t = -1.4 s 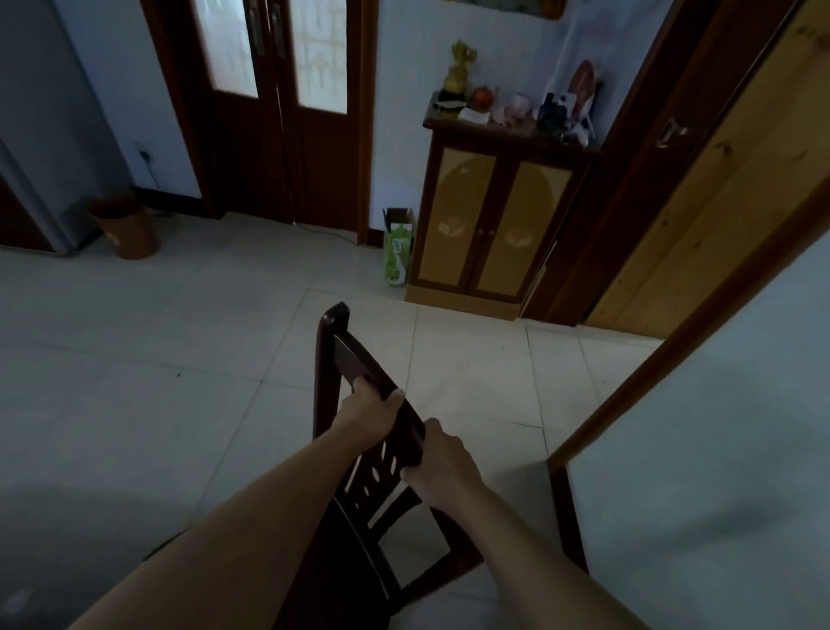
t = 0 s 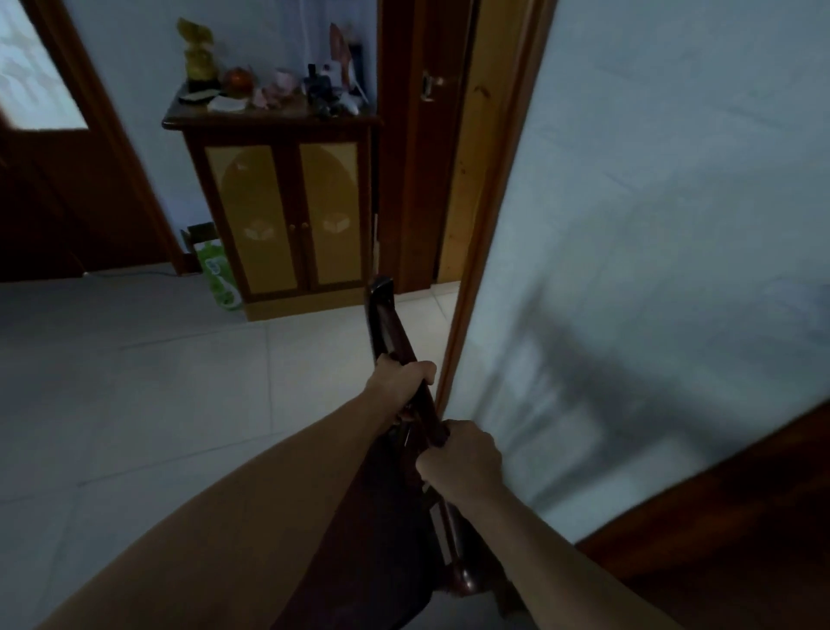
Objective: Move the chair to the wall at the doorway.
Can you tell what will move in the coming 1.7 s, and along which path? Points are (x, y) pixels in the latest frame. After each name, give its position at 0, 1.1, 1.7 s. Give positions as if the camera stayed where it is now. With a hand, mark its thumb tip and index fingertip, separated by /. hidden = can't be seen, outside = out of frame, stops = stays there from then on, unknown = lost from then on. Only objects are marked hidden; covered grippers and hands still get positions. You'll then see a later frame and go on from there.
dark red wooden chair: (399, 470) (513, 455) (485, 469)
left hand: (431, 377)/(410, 364) (559, 368)/(507, 360) (493, 401)/(450, 387)
right hand: (429, 454)/(427, 455) (558, 437)/(552, 429) (509, 440)/(522, 384)

